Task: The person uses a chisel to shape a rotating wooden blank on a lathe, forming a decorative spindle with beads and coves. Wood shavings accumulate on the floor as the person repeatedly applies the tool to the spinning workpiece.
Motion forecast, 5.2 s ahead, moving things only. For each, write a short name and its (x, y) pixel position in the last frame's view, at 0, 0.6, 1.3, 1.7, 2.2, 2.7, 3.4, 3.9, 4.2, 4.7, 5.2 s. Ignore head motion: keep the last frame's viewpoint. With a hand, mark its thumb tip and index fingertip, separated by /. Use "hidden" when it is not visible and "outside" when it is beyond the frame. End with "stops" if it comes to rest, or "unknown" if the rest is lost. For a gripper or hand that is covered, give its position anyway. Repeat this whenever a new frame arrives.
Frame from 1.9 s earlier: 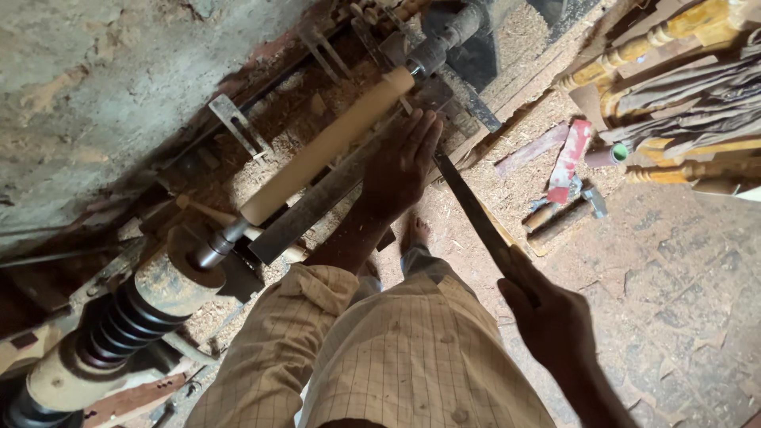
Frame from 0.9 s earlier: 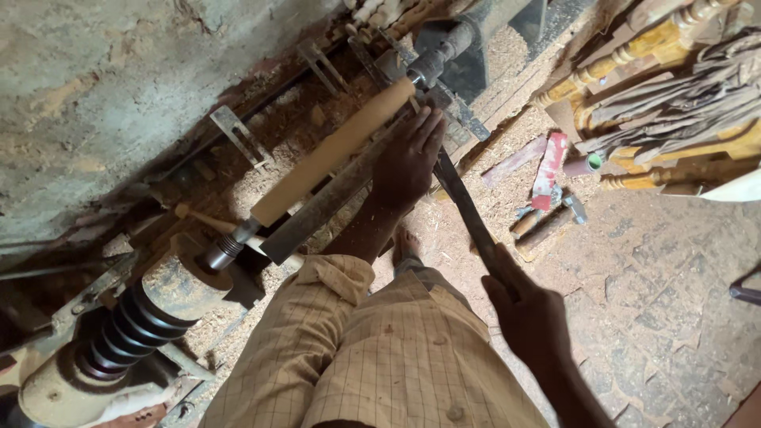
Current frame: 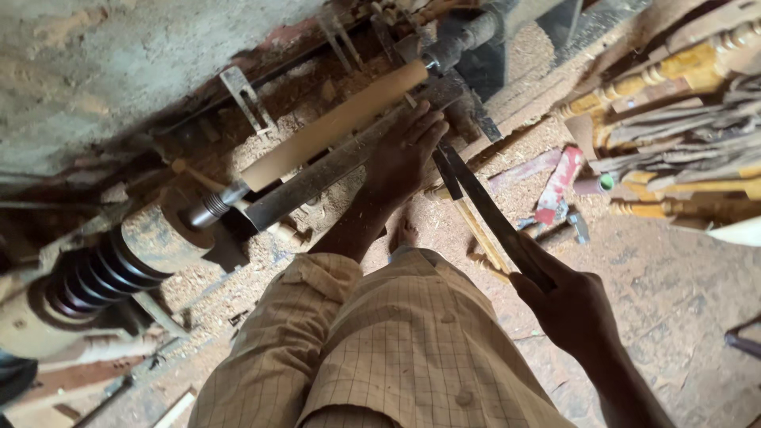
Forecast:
long dark metal turning chisel: (480, 199) (476, 198) (460, 206) (456, 212) (455, 212) (461, 210) (442, 225) (417, 238) (410, 241) (402, 241) (387, 244)
left hand: (432, 137)/(442, 125) (406, 147)/(419, 131) (394, 157)/(405, 132) (402, 149)/(419, 129) (424, 140)/(433, 125) (406, 156)/(412, 142) (377, 172)/(382, 159) (352, 185)/(359, 171) (344, 190)/(350, 175) (324, 203)/(332, 188) (311, 202)/(314, 186)
right hand: (511, 278)/(526, 236) (532, 265)/(533, 223) (521, 277)/(512, 249) (499, 296)/(508, 258) (475, 299)/(491, 258) (514, 290)/(515, 246) (505, 302)/(504, 256) (486, 317)/(486, 266) (480, 318)/(479, 269) (480, 307)/(472, 261) (471, 300)/(446, 252)

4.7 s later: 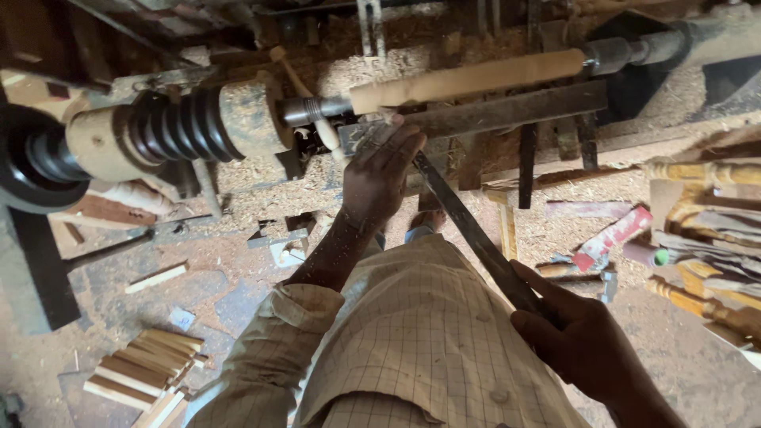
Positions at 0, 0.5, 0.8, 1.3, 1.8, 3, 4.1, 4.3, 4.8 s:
long dark metal turning chisel: (464, 222) (455, 219) (493, 234) (464, 231) (464, 221) (503, 229) (493, 210) (524, 200) (563, 202)
left hand: (404, 154)/(419, 142) (396, 147)/(407, 132) (441, 155)/(455, 134) (442, 149)/(455, 140) (392, 144)/(408, 133) (484, 140)/(506, 130) (402, 130)/(409, 120) (428, 131)/(447, 116) (486, 121)/(514, 108)
right hand: (513, 317)/(521, 272) (517, 307)/(511, 252) (529, 329)/(537, 283) (476, 340)/(504, 301) (519, 306)/(521, 263) (507, 338)/(534, 302) (550, 266)/(542, 228) (589, 265)/(575, 230) (630, 286)/(616, 244)

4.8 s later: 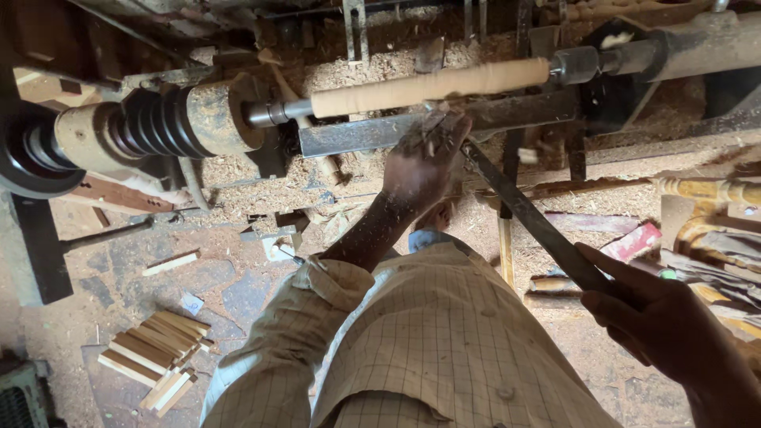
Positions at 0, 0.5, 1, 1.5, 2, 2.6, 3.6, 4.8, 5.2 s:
long dark metal turning chisel: (523, 213) (530, 232) (498, 234) (464, 234) (469, 226) (540, 215) (527, 229) (540, 211) (565, 201)
left hand: (448, 128)/(474, 116) (478, 135)/(496, 124) (487, 137)/(500, 122) (493, 130)/(512, 116) (480, 144)/(489, 134) (466, 138)/(481, 123) (519, 138)/(542, 128) (454, 124)/(464, 114) (473, 118)/(479, 106)
right hand: (588, 303)/(583, 258) (560, 325)/(573, 280) (491, 331)/(522, 300) (422, 317)/(465, 292) (448, 328)/(487, 293) (598, 297)/(596, 251) (508, 326)/(546, 295) (594, 283)/(588, 245) (626, 268)/(614, 232)

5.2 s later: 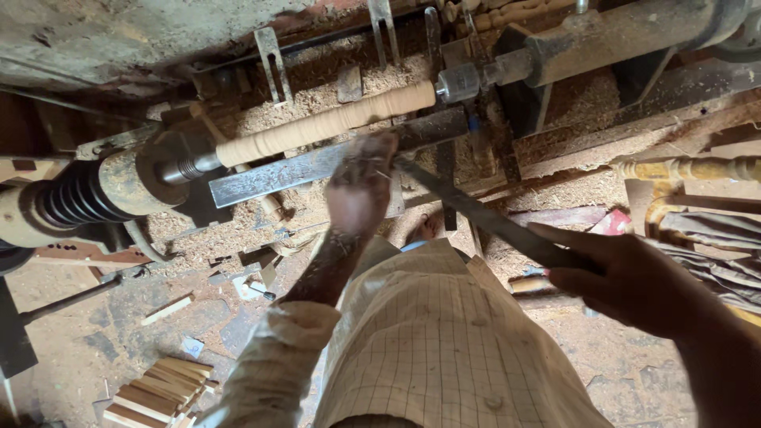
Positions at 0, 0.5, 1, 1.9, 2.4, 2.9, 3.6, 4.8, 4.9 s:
long dark metal turning chisel: (482, 215) (517, 228) (436, 243) (410, 245) (431, 249) (435, 213) (411, 186) (544, 200) (527, 214)
left hand: (385, 145)/(388, 133) (443, 154)/(448, 133) (433, 152)/(448, 133) (436, 149)/(443, 134) (401, 161)/(406, 155) (348, 164)/(352, 149) (303, 150)/(304, 140) (459, 134)/(470, 128) (457, 143)/(469, 132)
right hand: (545, 276)/(538, 238) (574, 321)/(575, 266) (425, 352)/(462, 317) (373, 331)/(418, 293) (445, 355)/(471, 302) (512, 277)/(515, 257) (478, 220)/(460, 179) (628, 292)/(632, 242) (592, 316)/(603, 271)

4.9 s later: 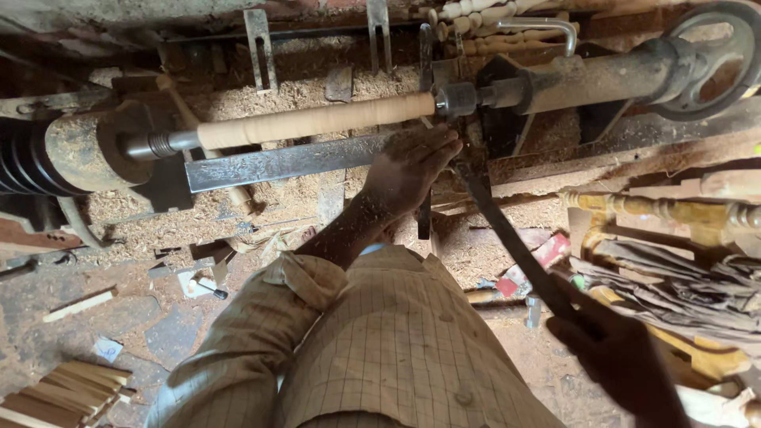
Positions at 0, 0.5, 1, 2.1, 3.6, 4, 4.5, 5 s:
long dark metal turning chisel: (503, 229) (437, 252) (348, 260) (411, 168) (526, 212) (491, 234) (434, 274) (393, 284)
left hand: (447, 156)/(460, 147) (421, 168)/(431, 158) (305, 175)/(313, 169) (312, 143)/(300, 133) (461, 157)/(462, 148) (448, 165)/(457, 147) (317, 133)/(296, 109) (297, 134)/(272, 110)
right hand: (551, 327)/(561, 287) (431, 353)/(468, 312) (377, 359)/(405, 314) (487, 200)/(473, 163) (585, 291)/(582, 252) (522, 324)/(537, 288) (422, 394)/(454, 356) (375, 408)/(408, 369)

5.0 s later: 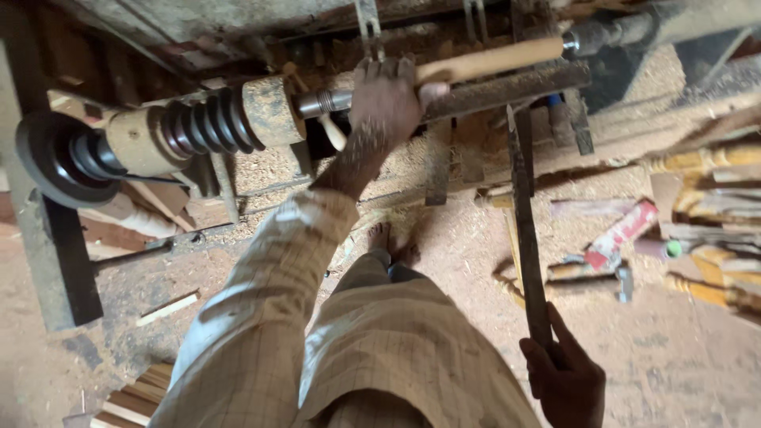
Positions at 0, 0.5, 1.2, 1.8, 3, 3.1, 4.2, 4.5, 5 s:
long dark metal turning chisel: (524, 226) (427, 227) (406, 227) (405, 224) (395, 223) (386, 220) (392, 219) (440, 208) (405, 217)
left hand: (435, 87)/(404, 73) (411, 164)/(419, 144) (394, 142)/(406, 128) (391, 138)/(404, 124) (386, 144)/(399, 129) (387, 143)/(399, 130) (392, 138)/(404, 126) stops
right hand: (523, 343)/(549, 307) (442, 322)/(461, 286) (404, 323)/(429, 279) (403, 322)/(427, 277) (387, 334)/(421, 295) (364, 323)/(403, 286) (374, 316)/(403, 276) (486, 305)/(479, 257) (398, 320)/(427, 281)

